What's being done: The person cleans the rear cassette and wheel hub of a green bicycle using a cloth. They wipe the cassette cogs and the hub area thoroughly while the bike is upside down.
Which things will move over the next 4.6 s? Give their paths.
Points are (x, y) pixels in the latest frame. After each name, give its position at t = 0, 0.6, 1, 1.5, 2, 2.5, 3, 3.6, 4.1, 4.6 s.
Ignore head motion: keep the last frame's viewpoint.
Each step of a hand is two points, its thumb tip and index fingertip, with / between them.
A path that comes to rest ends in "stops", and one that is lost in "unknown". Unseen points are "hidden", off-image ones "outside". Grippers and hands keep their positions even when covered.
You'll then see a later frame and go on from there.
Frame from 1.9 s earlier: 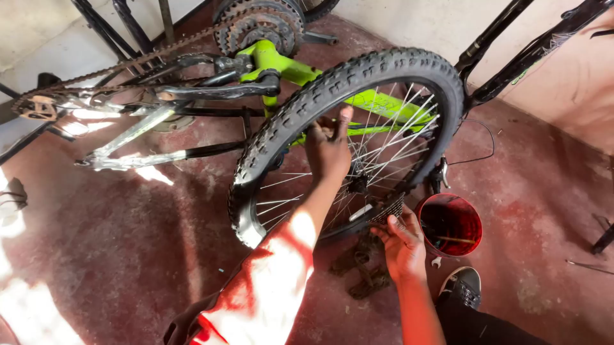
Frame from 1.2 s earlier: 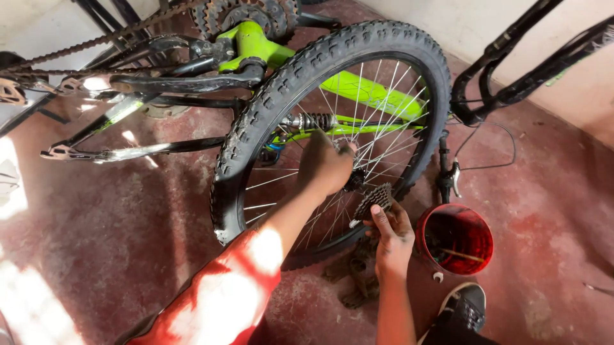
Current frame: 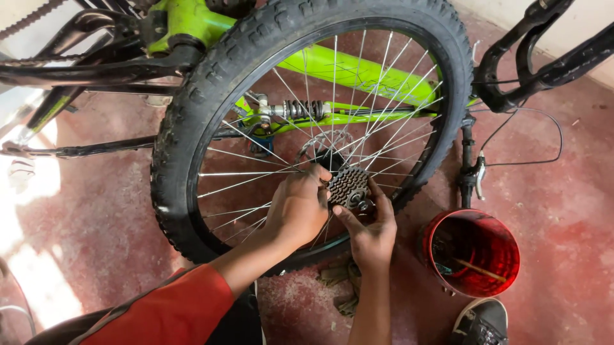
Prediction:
left hand: (324, 194)/(328, 177) (322, 193)/(335, 170) (320, 188)/(332, 171) (325, 190)/(332, 169) (320, 187)/(335, 167) (320, 191)/(331, 171) (319, 191)/(330, 171) (331, 188)/(335, 170) (324, 189)/(346, 165) (325, 190)/(348, 166)
right hand: (332, 206)/(367, 177) (330, 196)/(366, 175) (332, 195)/(368, 181) (327, 202)/(368, 199) (335, 198)/(368, 188) (362, 195)/(376, 175) (335, 205)/(368, 173) (334, 197)/(371, 183) (329, 193)/(364, 189) (333, 198)/(372, 175)

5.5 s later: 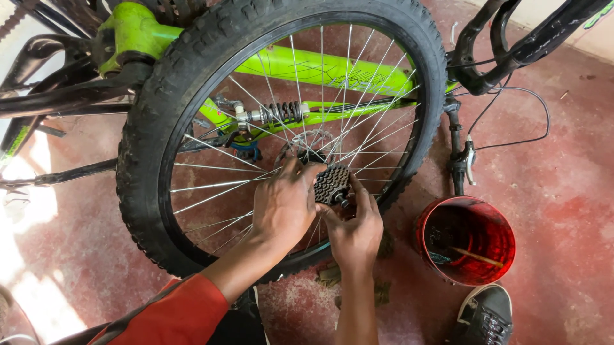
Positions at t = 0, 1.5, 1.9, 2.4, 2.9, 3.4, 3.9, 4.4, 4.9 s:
red bucket: (466, 241) (466, 241) (466, 241) (466, 241) (466, 241) (466, 241) (578, 255) (588, 243) (588, 243)
crumpled dark olive rag: (385, 244) (385, 244) (385, 244) (385, 244) (385, 244) (385, 244) (385, 244) (376, 239) (439, 207)
left hand: (308, 197)/(324, 166) (303, 183)/(313, 169) (300, 184)/(312, 166) (302, 184)/(313, 165) (302, 187)/(316, 163) (302, 175)/(313, 157) (309, 182)/(320, 172) (314, 192)/(324, 186) (320, 195)/(325, 182)
right hand: (313, 205)/(353, 174) (310, 206)/(355, 170) (320, 199)/(358, 173) (340, 186)/(358, 188) (376, 196)/(365, 195) (440, 245)/(428, 237) (538, 246)/(524, 231) (364, 251)/(379, 244) (453, 214)/(458, 203)

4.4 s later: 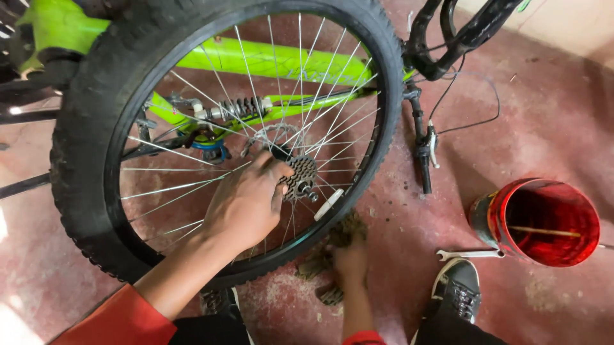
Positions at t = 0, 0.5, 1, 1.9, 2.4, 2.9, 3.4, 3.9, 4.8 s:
bicycle rear wheel with knobby tire: (242, 137) (250, 130) (249, 125) (237, 130) (242, 132) (240, 132) (247, 132) (248, 133) (259, 133)
cassette cog cluster: (298, 178) (298, 178) (298, 178) (300, 173) (302, 178) (302, 175) (301, 175) (302, 173) (311, 173)
crumpled dark olive rag: (348, 231) (405, 194) (406, 178) (381, 230) stops
left hand: (276, 190)/(286, 182) (282, 192)/(286, 178) (279, 194)/(285, 182) (263, 179)/(278, 167) (267, 186)/(279, 174) (267, 182)/(280, 170) (267, 184)/(280, 171) (275, 182)/(273, 194) (268, 197)/(271, 176)
right hand: (339, 244)/(353, 235) (421, 200)/(425, 189) (401, 196)/(406, 191) (329, 171)/(333, 171) (311, 179)/(343, 160) (285, 190)/(336, 162) (275, 194)/(318, 160) (277, 189)/(318, 165) (297, 188)/(325, 177)

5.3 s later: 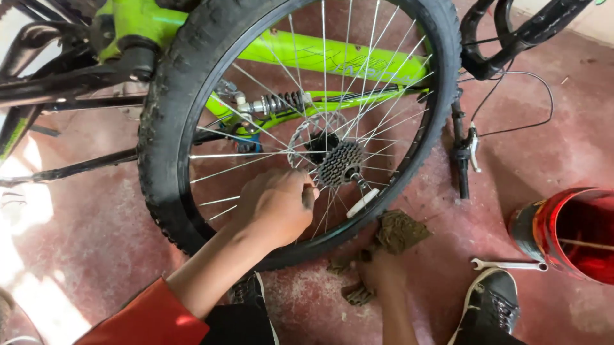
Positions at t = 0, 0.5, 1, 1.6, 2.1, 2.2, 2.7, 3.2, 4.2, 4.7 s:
bicycle rear wheel with knobby tire: (304, 125) (318, 136) (255, 249) stops
long olive-brown cloth: (357, 278) (379, 250) outside outside outside outside outside outside outside outside
left hand: (307, 194)/(307, 193) (332, 193)/(331, 185) (368, 256)/(381, 247) (352, 292)/(359, 283) (387, 273)/(371, 276) (369, 271)/(363, 278) (289, 244)/(313, 266) (197, 206)/(228, 231) (355, 301)/(348, 279) (328, 252)/(341, 244)
right hand: (359, 263)/(371, 255) (387, 234)/(386, 233) outside/(318, 275) outside/(338, 264) (419, 259)/(383, 280) (377, 303)/(360, 286) outside (391, 316)/outside (394, 313)/(396, 295) (410, 304)/(405, 263)

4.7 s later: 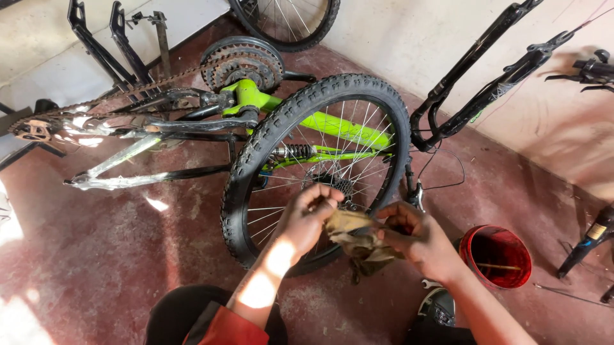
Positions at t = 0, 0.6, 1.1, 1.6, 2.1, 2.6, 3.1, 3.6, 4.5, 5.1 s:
long olive-brown cloth: (361, 241) (381, 232) (350, 248) (356, 234) (355, 226) (382, 214) (367, 233) (350, 198) (347, 192) (337, 195)
left hand: (334, 207)/(341, 204) (305, 175)/(355, 177) (334, 199)/(380, 198) (323, 189)/(364, 189) (349, 205)/(353, 213) (353, 226)/(341, 226) (358, 226)/(357, 224) (314, 187)/(314, 192) (308, 188)/(310, 180) (323, 203)/(319, 190)
right hand: (377, 238)/(374, 220) (390, 216)/(386, 218) (357, 250)/(352, 239) (344, 259)/(345, 260) (385, 239)/(382, 234) (418, 206)/(410, 215) (395, 232)/(397, 227) (388, 209)/(387, 206) (395, 169)/(397, 157) (361, 193)/(362, 190)

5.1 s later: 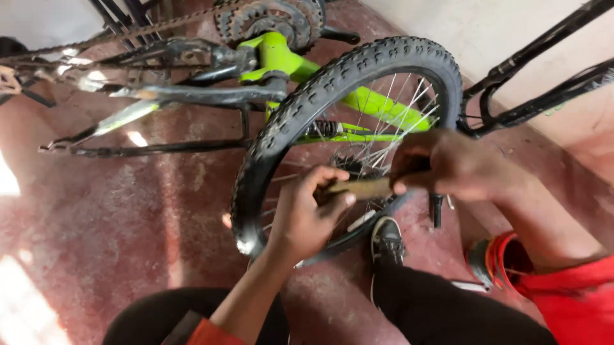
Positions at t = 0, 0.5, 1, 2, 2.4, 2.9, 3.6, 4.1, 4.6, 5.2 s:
long olive-brown cloth: (365, 189) (365, 176) (366, 172) (359, 175) (348, 176) (349, 179) (350, 179) (348, 178) (335, 184) (338, 183)
left hand: (347, 201)/(341, 182) (347, 182)/(347, 175) (357, 177)/(356, 168) (345, 180)/(349, 174) (337, 184)/(337, 174) (330, 188)/(332, 185) (335, 189)/(331, 188) (327, 193)/(325, 196) (309, 200)/(307, 201) (310, 196)/(309, 196)
right hand: (397, 187)/(398, 182) (392, 186)/(390, 181) (381, 178)/(382, 175) (369, 181)/(370, 176) (363, 184)/(364, 177) (364, 185)/(366, 182) (370, 187)/(372, 184) (370, 181)/(368, 179) stops

